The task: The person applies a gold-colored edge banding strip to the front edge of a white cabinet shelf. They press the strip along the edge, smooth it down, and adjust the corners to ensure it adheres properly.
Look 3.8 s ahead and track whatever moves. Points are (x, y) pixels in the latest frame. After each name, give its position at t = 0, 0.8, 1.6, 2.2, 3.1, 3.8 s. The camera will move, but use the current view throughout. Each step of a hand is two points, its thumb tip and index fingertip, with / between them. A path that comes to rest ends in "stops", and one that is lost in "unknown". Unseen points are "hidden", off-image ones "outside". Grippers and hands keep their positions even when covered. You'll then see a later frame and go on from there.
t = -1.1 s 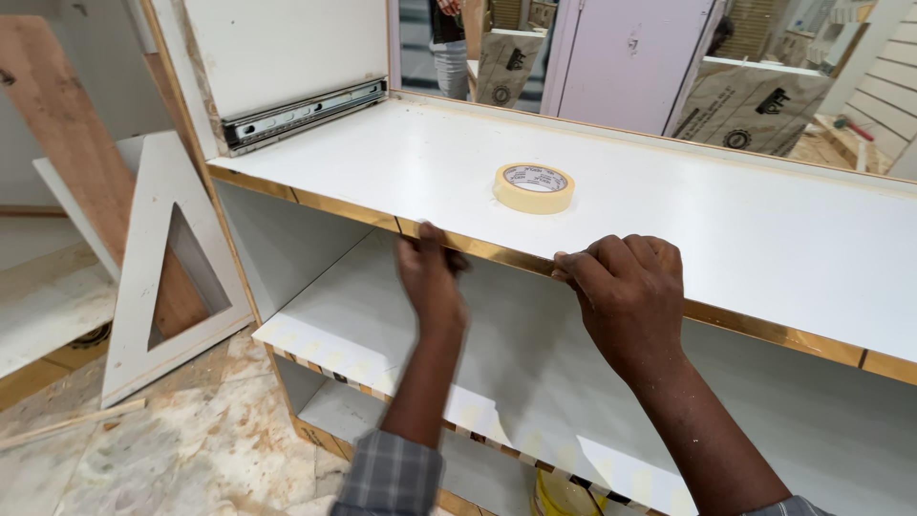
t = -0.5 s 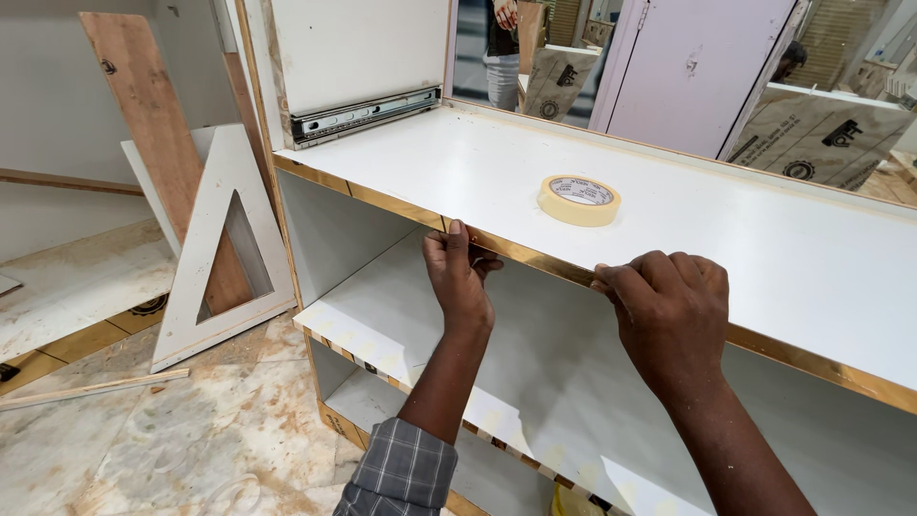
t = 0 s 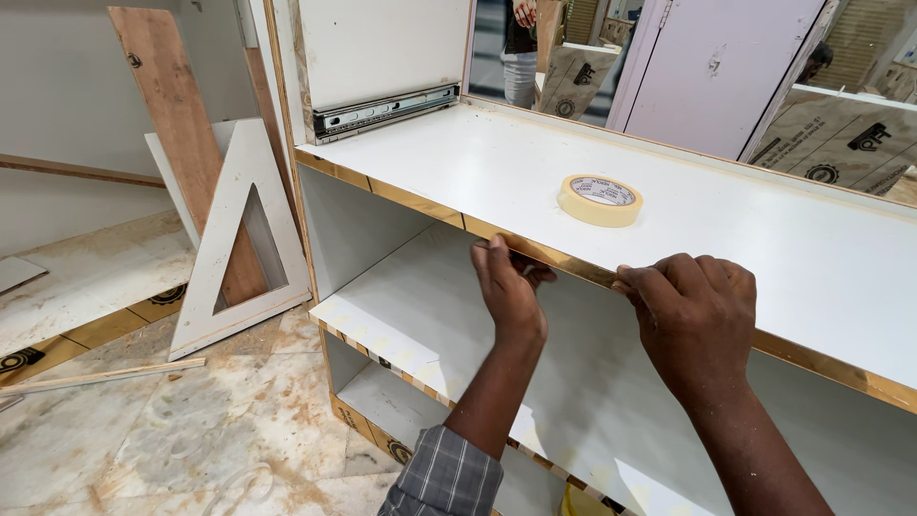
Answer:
left hand: (493, 237)/(507, 238) (493, 235)/(501, 227) (535, 252)/(552, 240) (510, 248)/(522, 237) (476, 214)/(490, 225) (459, 211)/(464, 215)
right hand: (617, 286)/(632, 281) (618, 280)/(636, 281) (618, 278)/(641, 287) (618, 280)/(640, 286) (561, 267)/(557, 234) (487, 230)/(482, 202)

